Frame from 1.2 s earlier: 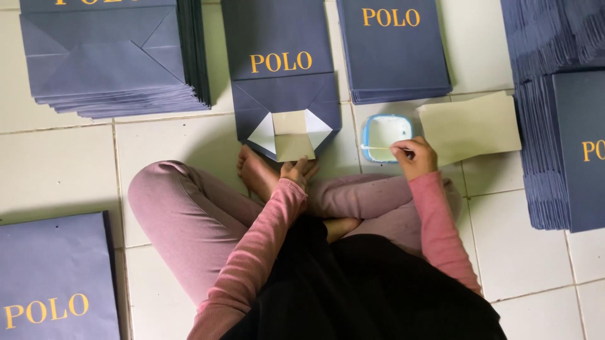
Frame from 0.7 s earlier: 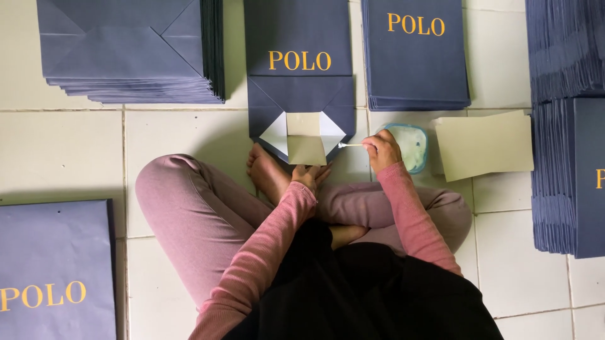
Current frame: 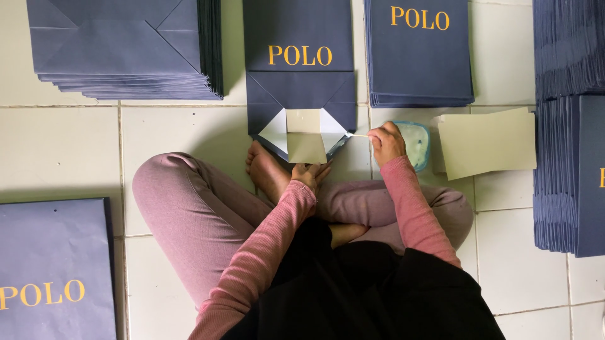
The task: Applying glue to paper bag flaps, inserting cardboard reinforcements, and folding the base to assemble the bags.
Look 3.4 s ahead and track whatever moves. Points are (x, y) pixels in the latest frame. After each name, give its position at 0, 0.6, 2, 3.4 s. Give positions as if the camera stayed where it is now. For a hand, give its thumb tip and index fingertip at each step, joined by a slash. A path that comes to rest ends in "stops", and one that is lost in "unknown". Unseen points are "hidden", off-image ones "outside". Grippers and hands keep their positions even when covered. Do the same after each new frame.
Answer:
thin white glue applicator stick: (361, 136) (360, 139) (344, 158) (366, 133)
right hand: (370, 137)/(368, 135) (370, 140)/(368, 138) (354, 157)/(352, 155) (377, 136)/(374, 133)

